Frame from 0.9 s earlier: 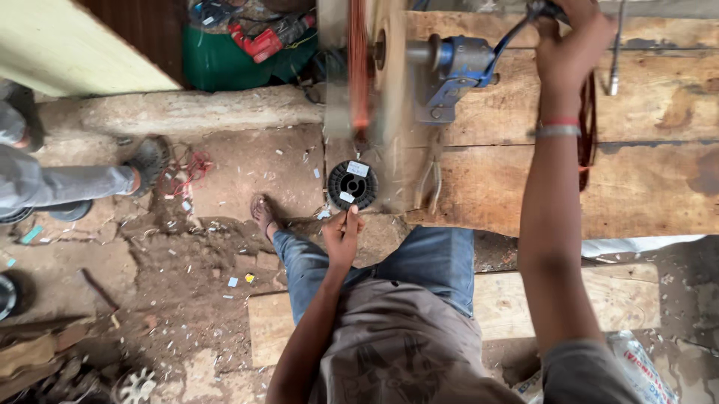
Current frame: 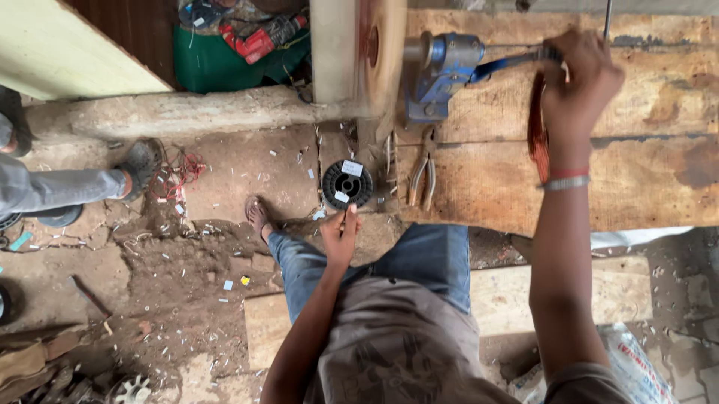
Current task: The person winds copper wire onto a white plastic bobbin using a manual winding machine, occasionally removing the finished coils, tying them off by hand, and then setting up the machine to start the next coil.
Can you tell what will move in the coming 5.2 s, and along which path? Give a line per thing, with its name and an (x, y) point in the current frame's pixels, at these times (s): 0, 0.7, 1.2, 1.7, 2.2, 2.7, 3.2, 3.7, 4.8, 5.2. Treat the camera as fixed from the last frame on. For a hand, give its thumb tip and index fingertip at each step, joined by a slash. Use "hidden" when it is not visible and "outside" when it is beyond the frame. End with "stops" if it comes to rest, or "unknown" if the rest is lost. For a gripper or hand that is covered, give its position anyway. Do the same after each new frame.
blue winding machine crank handle: (530, 56) (487, 130) (492, 20) (487, 128) (499, 14) (488, 126) (503, 6) (487, 126) (493, 121) (504, 0)
white bobbin former with copper coil: (372, 43) (367, 50) (353, 52) (363, 55) (357, 50) (364, 50) (359, 43) (364, 43) (363, 47) (357, 36)
left hand: (354, 207)/(358, 222) (356, 208)/(361, 222) (351, 204)/(357, 220) (355, 205)/(360, 220) (353, 204)/(357, 220) (358, 206)/(362, 219) (356, 203)/(358, 217) (357, 205)/(360, 220) (357, 203)/(361, 220) (347, 182)/(352, 209)
right hand: (558, 49)/(543, 47) (501, 132)/(494, 132) (508, 16)/(509, 12) (497, 139)/(495, 137) (521, 11)/(521, 3) (496, 133)/(497, 132) (518, 8)/outside (502, 128)/(495, 128) (510, 127)/(502, 127) (507, 11)/outside

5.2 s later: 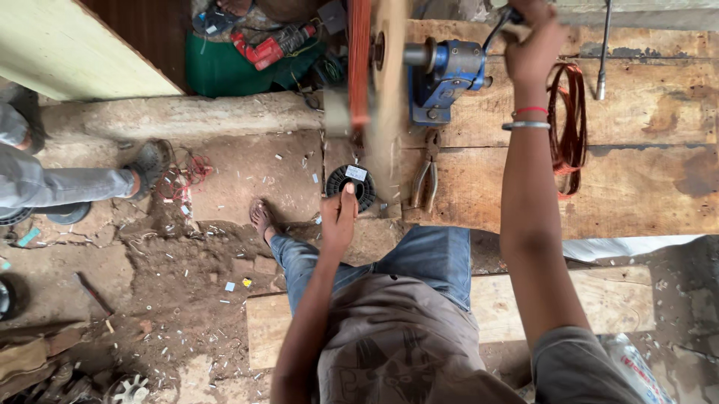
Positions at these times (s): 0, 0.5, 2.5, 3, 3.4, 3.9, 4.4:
blue winding machine crank handle: (502, 20) (470, 109) (482, 132) stops
white bobbin former with copper coil: (363, 50) (371, 51) (369, 65) (369, 70) (368, 75) (367, 83) (367, 83)
left hand: (350, 189)/(354, 215) (351, 165)/(348, 188) (346, 42)/(335, 55) (337, 47)/(326, 60) (332, 66)/(337, 51) (397, 129)/(400, 135) (264, 176)/(225, 159)
right hand: (505, 30)/(511, 5) (467, 137)/(471, 110) (364, 65)/(389, 65) (354, 76)/(363, 68) unknown

